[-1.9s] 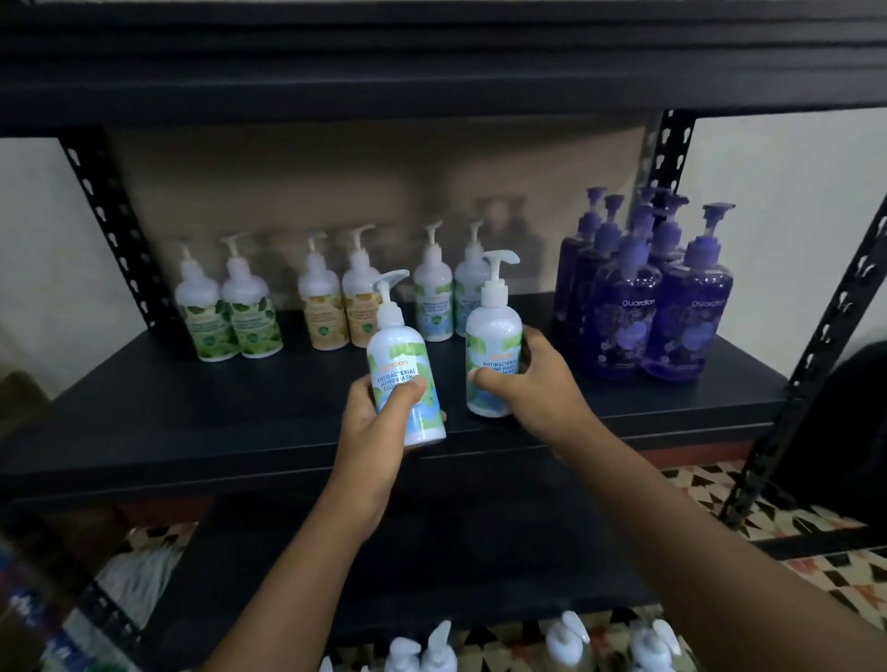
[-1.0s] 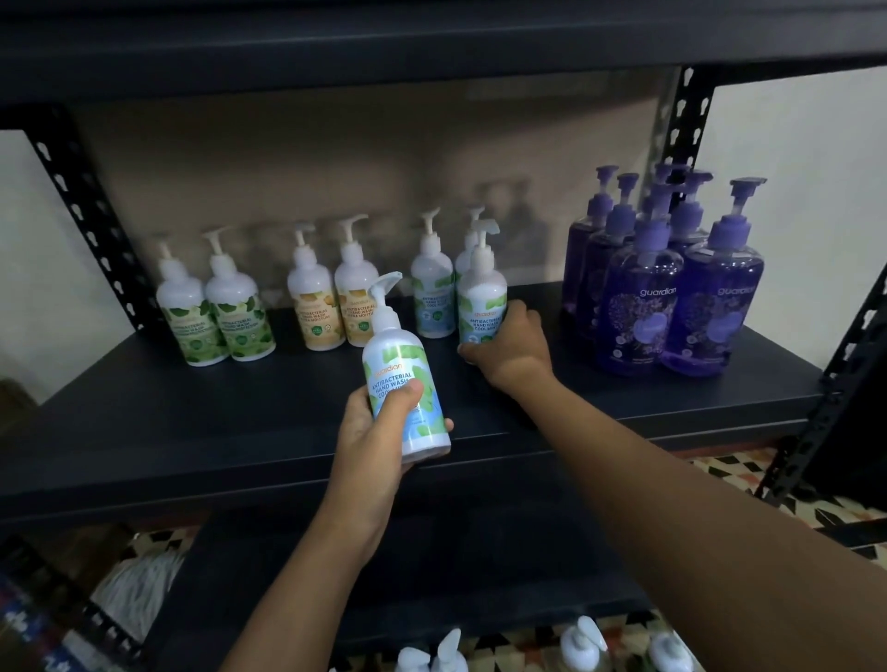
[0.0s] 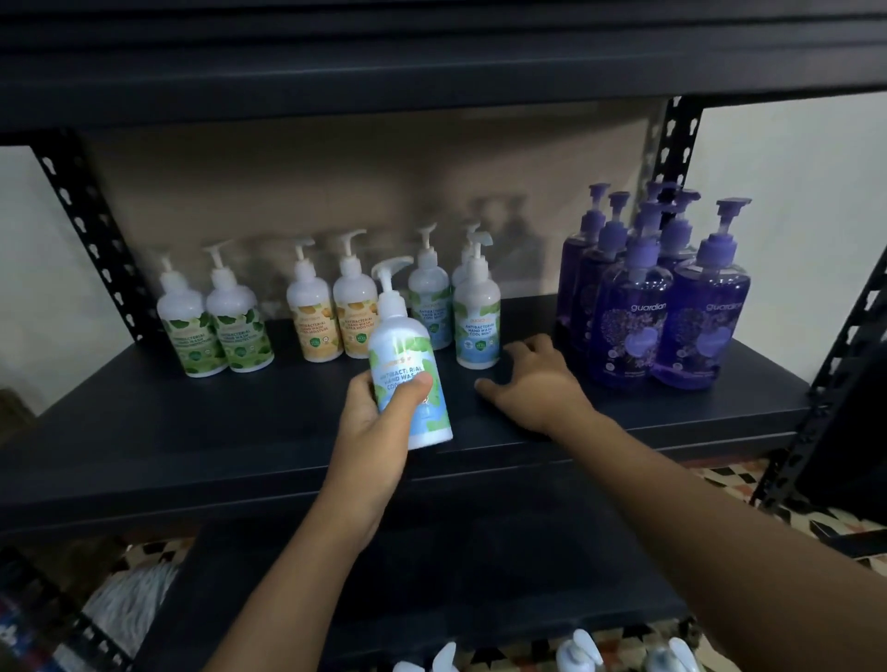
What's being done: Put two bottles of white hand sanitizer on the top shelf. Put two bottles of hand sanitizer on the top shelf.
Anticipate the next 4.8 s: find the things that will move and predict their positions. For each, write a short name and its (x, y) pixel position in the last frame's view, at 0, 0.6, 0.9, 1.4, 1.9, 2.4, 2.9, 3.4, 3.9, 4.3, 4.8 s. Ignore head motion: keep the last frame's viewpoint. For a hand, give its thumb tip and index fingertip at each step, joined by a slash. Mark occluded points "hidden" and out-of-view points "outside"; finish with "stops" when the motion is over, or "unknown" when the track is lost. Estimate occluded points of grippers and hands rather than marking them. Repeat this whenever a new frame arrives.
white pump bottle with blue label: (407, 374) (434, 359) (429, 334) (430, 314) (426, 308) stops
white pump bottle with orange label: (578, 657) (578, 657) (578, 657) (578, 657) (578, 657) (578, 657) (578, 657) (578, 667) (589, 647) (409, 628) outside
white pump bottle with blue label: hidden hidden hidden hidden outside outside outside outside outside (558, 623) (382, 644)
left hand: (430, 369)/(409, 363) (462, 410)/(416, 359) (450, 377)/(415, 350) (449, 359)/(416, 340) (450, 391)/(406, 362) (545, 538)/(500, 488) outside outside/(563, 661) (625, 661)/(577, 632) (442, 610)/(414, 567) outside/(270, 642)
right hand: (476, 380)/(508, 351) (486, 380)/(513, 372) (486, 380)/(514, 373) (486, 380)/(513, 370) (489, 388)/(512, 377) (624, 542)/(627, 518) outside outside outside (532, 604)/(544, 575) outside/(362, 623)

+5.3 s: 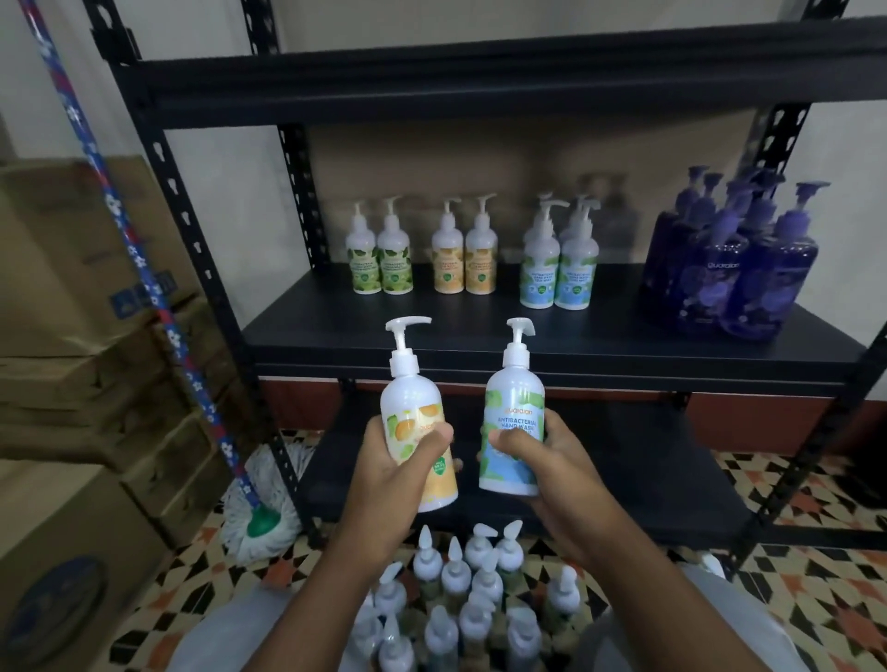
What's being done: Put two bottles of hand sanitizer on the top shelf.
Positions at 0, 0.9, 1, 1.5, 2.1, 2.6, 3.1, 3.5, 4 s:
white pump bottle with orange label: (417, 435) (457, 312) (461, 323) (465, 327) (471, 329) (466, 332) (447, 324) (412, 281) (433, 294)
white pump bottle with blue label: (513, 424) (547, 294) (550, 287) (552, 294) (544, 278) (544, 276) (544, 284) stops
left hand: (448, 431)/(430, 422) (483, 314)/(474, 305) (484, 320)/(478, 314) (486, 324)/(483, 320) (490, 327)/(488, 319) (482, 329)/(483, 321) (463, 320)/(464, 314) (434, 289)/(412, 271) (445, 324)/(425, 296)
right hand: (488, 440)/(496, 415) (521, 306)/(540, 287) (528, 302)/(542, 282) (528, 329)/(562, 299) (525, 312)/(555, 295) (524, 308)/(553, 294) (512, 307)/(533, 295) (463, 319)/(478, 309) (466, 321)/(482, 309)

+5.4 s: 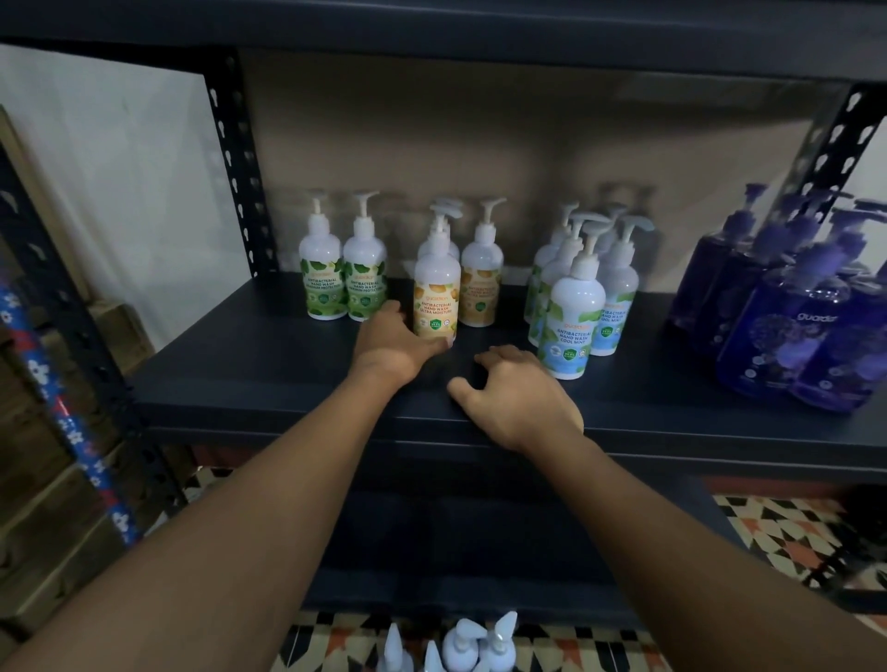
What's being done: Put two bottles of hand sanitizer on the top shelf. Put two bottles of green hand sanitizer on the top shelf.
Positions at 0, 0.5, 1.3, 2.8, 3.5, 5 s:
white pump bottle with green label: hidden outside outside outside (611, 608) (446, 547)
white pump bottle with green label: outside outside outside outside (406, 574) (312, 494)
left hand: (450, 343)/(404, 313) (478, 481)/(437, 432) outside outside (426, 507)/(407, 485) (360, 515)/(332, 494)
right hand: (456, 376)/(478, 363) (540, 489)/(544, 456) outside outside (596, 533)/(556, 512) (403, 567)/(427, 477)

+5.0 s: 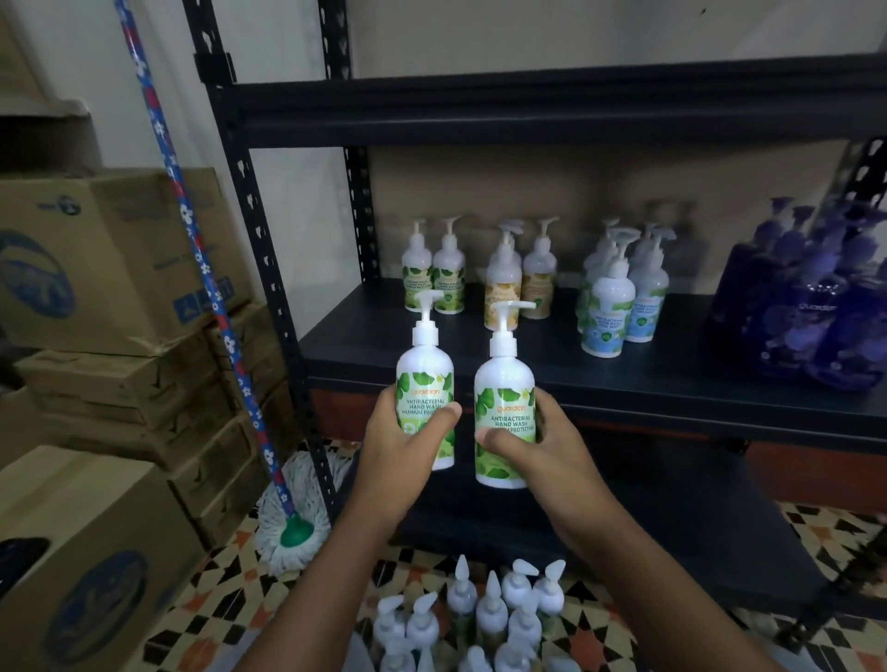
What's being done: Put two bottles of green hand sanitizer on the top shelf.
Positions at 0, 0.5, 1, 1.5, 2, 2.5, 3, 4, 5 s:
white pump bottle with green label: (504, 414) (441, 315) (441, 314) (448, 290) (448, 285) (445, 292) stops
white pump bottle with green label: (425, 399) (361, 338) (369, 338) (361, 337) (359, 342) (364, 336) (394, 314) (412, 287) (409, 289)
left hand: (454, 409)/(438, 399) (383, 331)/(369, 333) (391, 332)/(377, 336) (380, 329)/(369, 333) (376, 333)/(366, 338) (384, 334)/(372, 331) (414, 326)/(394, 310) (420, 316)/(400, 303) (448, 406)/(419, 382)
right hand: (480, 433)/(494, 391) (415, 328)/(444, 300) (417, 352)/(449, 320) (430, 321)/(460, 302) (429, 319)/(461, 302) (429, 343)/(452, 331) (430, 344)/(455, 330) (431, 344)/(456, 336) (487, 413)/(499, 385)

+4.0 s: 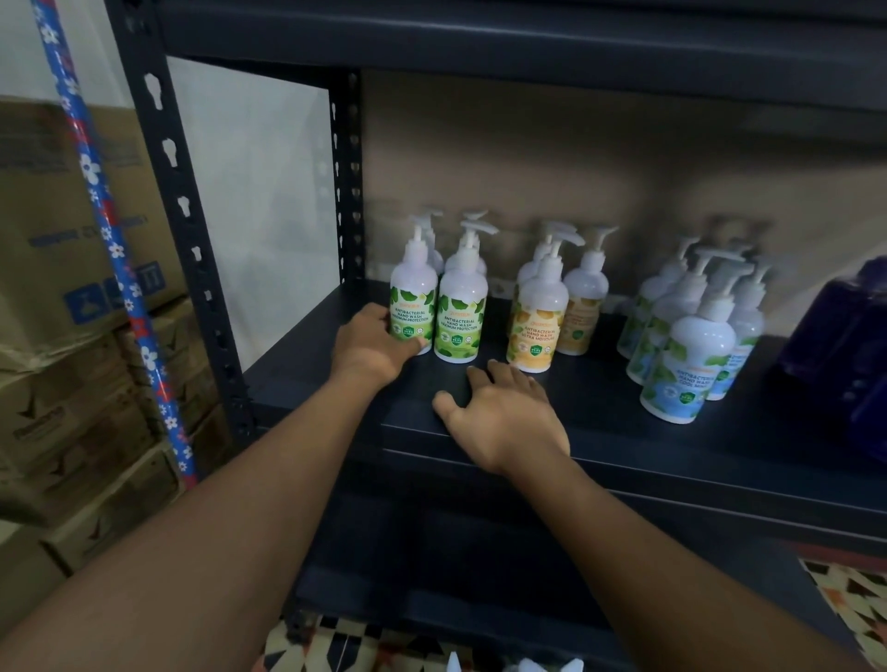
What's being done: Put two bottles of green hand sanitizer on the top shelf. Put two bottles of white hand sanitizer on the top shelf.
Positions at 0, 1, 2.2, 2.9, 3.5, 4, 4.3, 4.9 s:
left hand: (424, 343)/(396, 321) (478, 505)/(429, 454) outside outside (681, 591)/(621, 550) outside/(617, 616) outside/(649, 634) outside/(658, 669)
right hand: (443, 391)/(472, 375) (539, 522)/(549, 466) outside outside (810, 658)/(766, 601) outside/(736, 642) outside/(763, 639) outside/(755, 645)

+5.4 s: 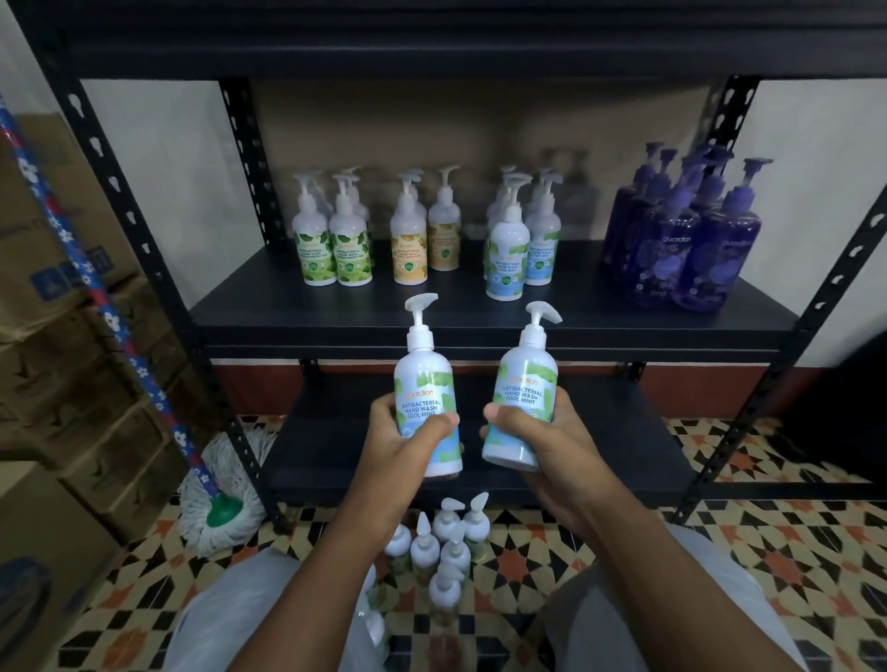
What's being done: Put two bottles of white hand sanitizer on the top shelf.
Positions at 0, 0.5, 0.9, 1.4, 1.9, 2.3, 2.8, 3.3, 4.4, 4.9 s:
white pump bottle with blue label: (521, 402) (568, 324) (563, 264) (554, 268) (548, 253) stops
white pump bottle with blue label: (427, 405) (474, 323) (477, 262) (478, 265) (476, 269) (477, 268) (509, 263) (516, 274) stops
left hand: (458, 418)/(429, 396) (497, 337)/(473, 319) (496, 271)/(477, 263) (497, 270)/(474, 265) (494, 271)/(472, 269) (497, 270)/(471, 268) (528, 283)/(509, 257) (531, 314)/(497, 285) (460, 329)/(431, 311) (382, 499)/(363, 487)
right hand: (487, 413)/(506, 385) (538, 345)/(554, 317) (542, 285)/(563, 253) (531, 307)/(566, 273) (528, 291)/(556, 273) (527, 291)/(554, 272) (550, 304)/(574, 288) (551, 304)/(567, 292) (545, 327)/(560, 312) (449, 509)/(453, 494)

